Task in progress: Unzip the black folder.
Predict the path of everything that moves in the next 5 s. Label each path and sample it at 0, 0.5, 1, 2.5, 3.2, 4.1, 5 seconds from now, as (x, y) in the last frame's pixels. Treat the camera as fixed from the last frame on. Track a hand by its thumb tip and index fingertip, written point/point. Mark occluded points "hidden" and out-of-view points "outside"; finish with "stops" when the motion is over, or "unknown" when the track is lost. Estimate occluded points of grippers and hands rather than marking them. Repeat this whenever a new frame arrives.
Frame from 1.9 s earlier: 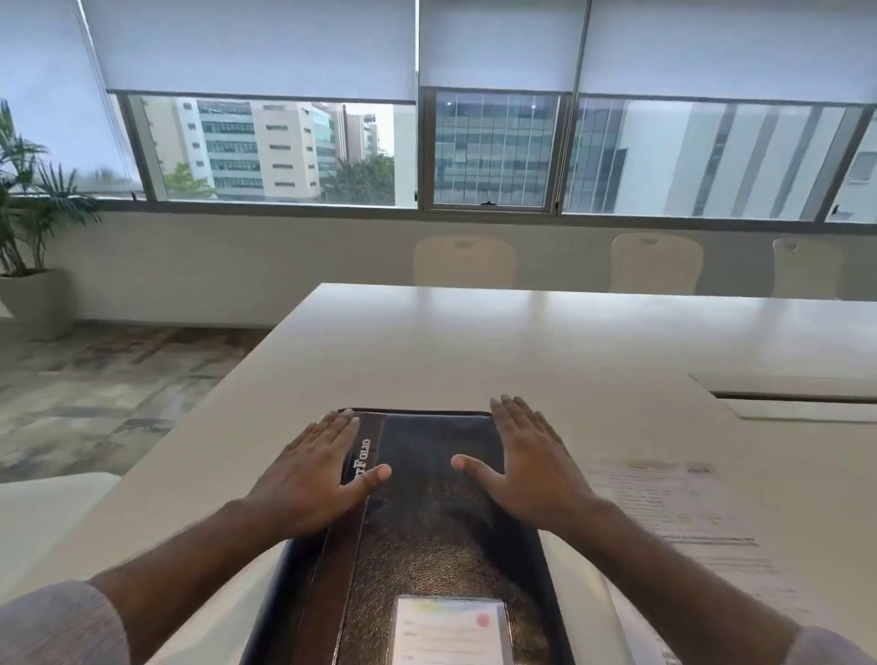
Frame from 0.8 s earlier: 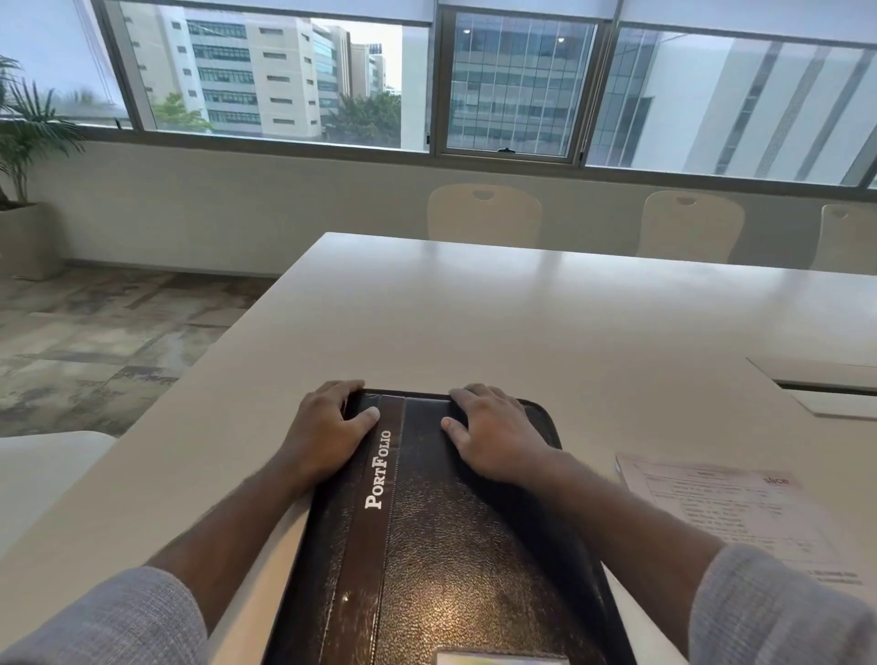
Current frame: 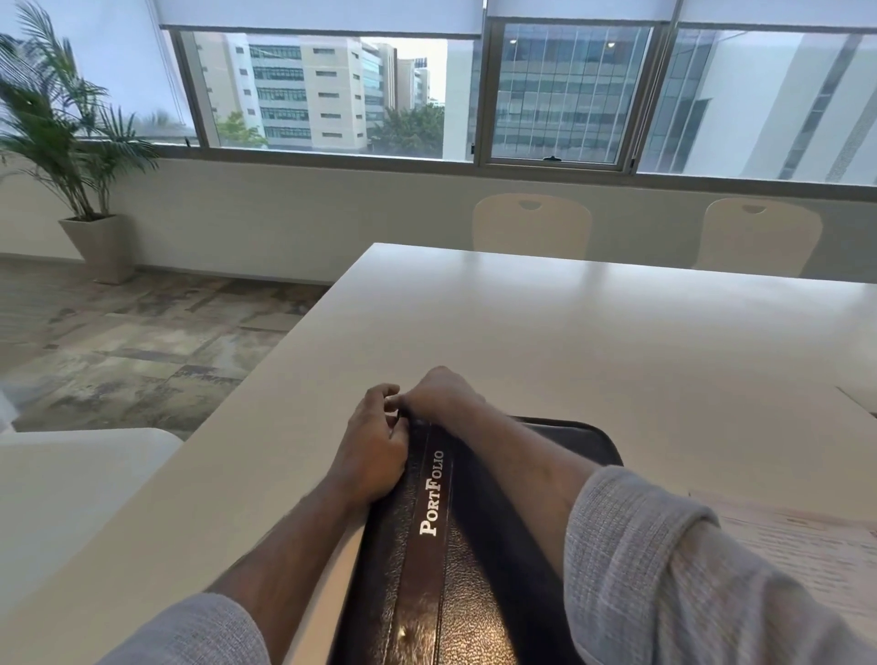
black zippered portfolio folder: (480, 562) (485, 565) (491, 567) (507, 574) (509, 579) (518, 572) (529, 575)
left hand: (403, 414)/(396, 384) (408, 411)/(385, 373) (413, 407)/(418, 395) (420, 407)/(419, 403) (415, 407)/(417, 409) (450, 418)/(426, 409) (449, 418)/(426, 410)
right hand: (388, 400)/(414, 407) (401, 399)/(412, 403) (415, 403)/(419, 402) (428, 398)/(435, 408) (428, 402)/(430, 399) (515, 412)/(525, 419) (607, 432)/(622, 448)

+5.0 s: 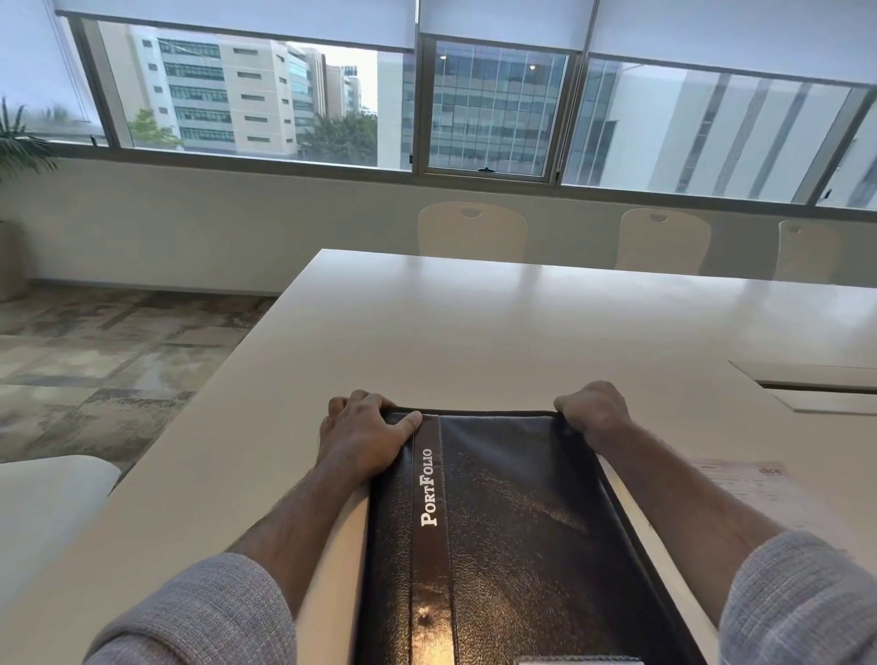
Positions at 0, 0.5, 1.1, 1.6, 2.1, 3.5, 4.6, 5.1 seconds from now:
black zippered portfolio folder: (500, 542) (496, 542) (497, 546) (498, 545) (497, 550) (523, 619) (549, 663) outside
left hand: (418, 409)/(394, 405) (419, 407)/(393, 404) (418, 409)/(390, 406) (418, 409)/(390, 408) (419, 410)/(390, 410) outside/(451, 530) outside/(436, 527) (505, 653)/(432, 527)
right hand: (557, 411)/(570, 422) (584, 433)/(565, 423) (582, 427)/(575, 429) (610, 461)/(601, 466) (639, 522)/(627, 524) (689, 612)/(678, 622) outside outside

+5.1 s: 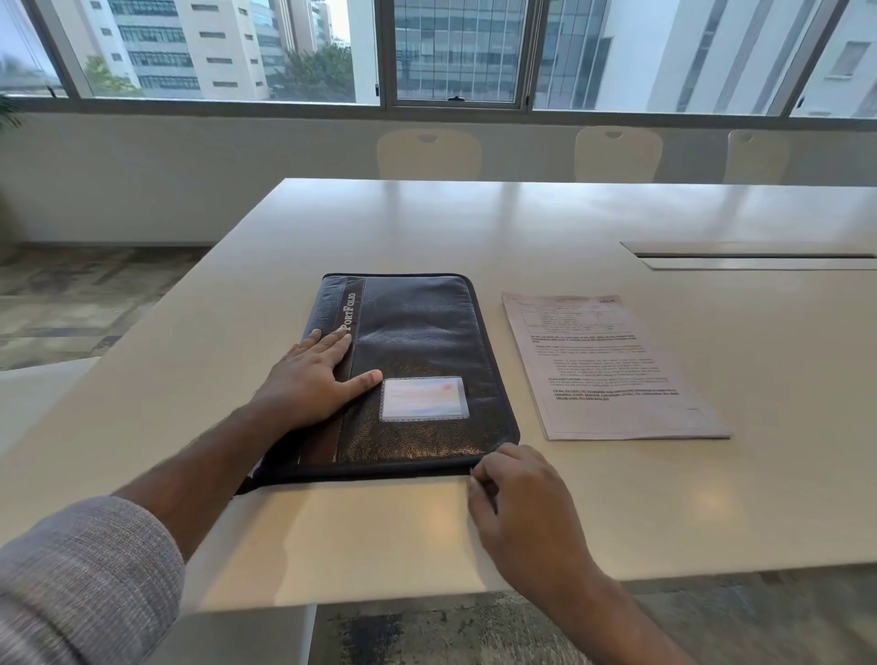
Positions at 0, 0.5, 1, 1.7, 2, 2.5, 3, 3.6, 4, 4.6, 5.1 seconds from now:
left hand: (380, 373)/(348, 330) (380, 372)/(337, 331) (381, 373)/(324, 333) (371, 377)/(326, 338) (337, 422)/(318, 364) (343, 421)/(319, 361) (318, 439)/(313, 393) (293, 509)/(311, 417) (351, 501)/(296, 505) (290, 498)/(263, 498) (288, 494)/(258, 500)
right hand: (467, 478)/(472, 495) (403, 475)/(406, 491) (383, 478)/(388, 490) (375, 475)/(378, 484) (368, 472)/(371, 489) (297, 485)/(307, 500) (303, 483)/(307, 498) (273, 492)/(283, 510) (337, 413)/(333, 402) (316, 423)/(342, 376) (311, 405)/(354, 361)

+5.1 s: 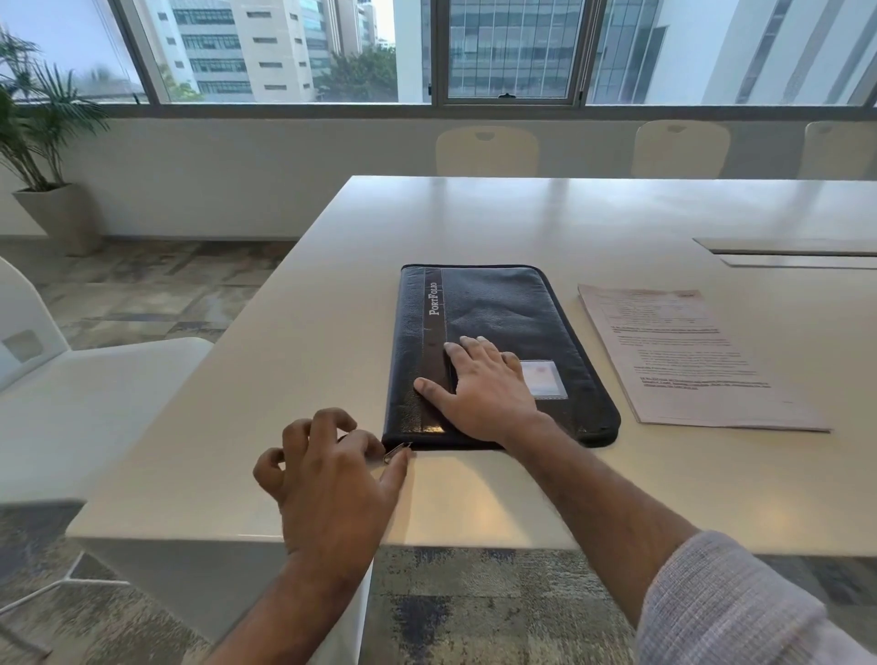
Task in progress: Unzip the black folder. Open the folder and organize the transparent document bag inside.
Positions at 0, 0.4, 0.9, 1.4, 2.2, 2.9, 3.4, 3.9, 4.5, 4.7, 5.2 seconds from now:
black zippered portfolio folder: (489, 350) (490, 350) (490, 349) (489, 348) (489, 349) (492, 333) (459, 355) (386, 357) (376, 362) (375, 362) (383, 364)
left hand: (406, 454)/(380, 457) (406, 457)/(391, 469) (369, 469)/(365, 485) (371, 478)/(361, 494) (465, 438)/(427, 371) (447, 413)/(424, 365) (393, 383)/(406, 411) (353, 405)/(345, 401) (278, 399)/(165, 367) (293, 412)/(252, 361) (324, 414)/(320, 384)
right hand: (419, 378)/(449, 343) (420, 377)/(448, 338) (420, 378)/(448, 339) (420, 377)/(449, 339) (534, 376)/(563, 362) (573, 306)/(584, 300) (500, 358)/(516, 336) (472, 399)/(501, 369) (471, 400)/(501, 368) (472, 400)/(501, 367) (462, 407)/(452, 351)

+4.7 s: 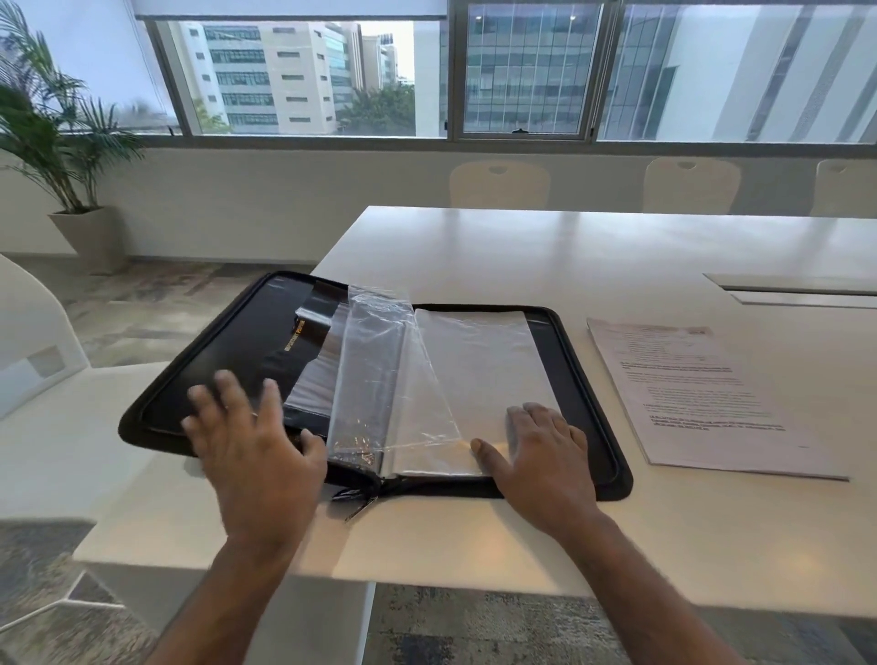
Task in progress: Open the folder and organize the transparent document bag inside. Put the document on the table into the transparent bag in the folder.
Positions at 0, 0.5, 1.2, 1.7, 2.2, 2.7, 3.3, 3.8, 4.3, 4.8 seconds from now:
printed paper document: (696, 392) (696, 392) (696, 392) (696, 392) (696, 392) (696, 392) (699, 387) (654, 346) (576, 288) (518, 239)
transparent plastic document sleeve: (391, 384) (391, 384) (484, 384) (478, 385) (475, 401) (482, 377) stops
left hand: (301, 441)/(263, 389) (331, 444)/(328, 413) (389, 423)/(376, 393) (471, 401)/(451, 363) (535, 376)/(516, 333) (625, 345)/(600, 359) (668, 366)/(668, 375) (615, 324)/(620, 329) (532, 265)/(546, 265) (520, 232)/(522, 226)
right hand: (478, 435)/(508, 401) (468, 442)/(459, 385) (510, 436)/(541, 444) (523, 405)/(542, 409) (609, 368)/(615, 376) (711, 362)/(721, 359) (704, 372)/(717, 374) (701, 340)/(737, 347) (617, 273)/(606, 277) (508, 214)/(500, 241)

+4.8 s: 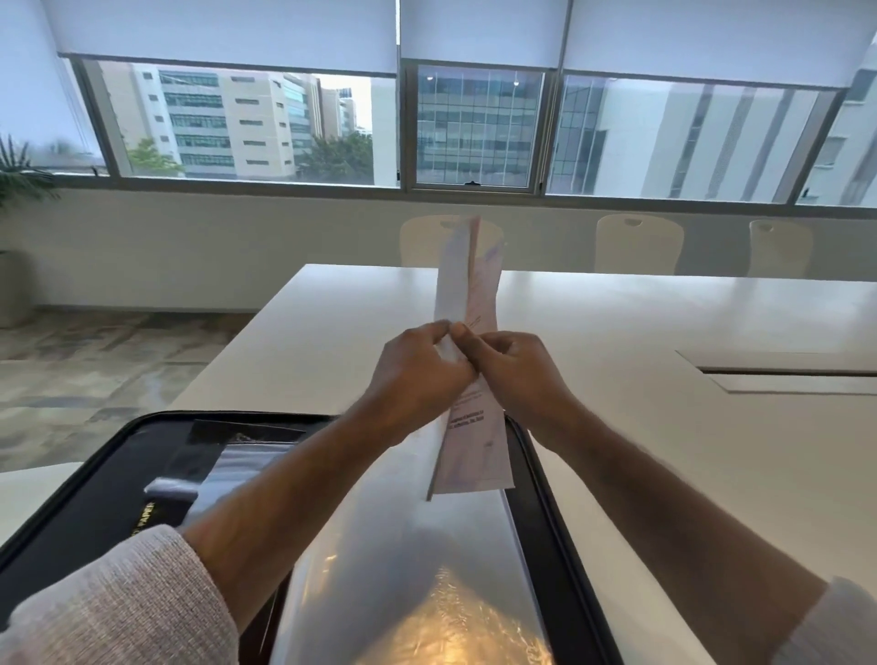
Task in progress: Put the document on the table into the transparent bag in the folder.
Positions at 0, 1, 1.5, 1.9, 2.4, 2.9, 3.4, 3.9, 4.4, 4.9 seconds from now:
printed paper document: (469, 363) (503, 315) (515, 282) (470, 302) (499, 310) (498, 296) (466, 305) (488, 308) (439, 360) (421, 371)
transparent plastic document sleeve: (411, 555) (411, 530) (414, 518) (412, 516) (411, 515) (411, 510) (409, 507) (411, 506) (412, 502) (407, 496)
left hand: (472, 343)/(474, 331) (392, 421)/(395, 423) (396, 412)/(399, 417) (387, 407)/(391, 409) (406, 412)/(406, 413) (408, 408)/(410, 408) (409, 388)/(409, 387) (414, 388)/(413, 390) (420, 376)/(417, 378) (405, 341)/(404, 343)
right hand: (455, 323)/(446, 354) (511, 311)/(508, 314) (515, 296)/(511, 294) (473, 313)/(471, 309) (505, 318)/(502, 317) (500, 313)/(495, 309) (467, 321)/(462, 318) (494, 321)/(490, 318) (449, 358)/(448, 361) (443, 361)/(442, 366)

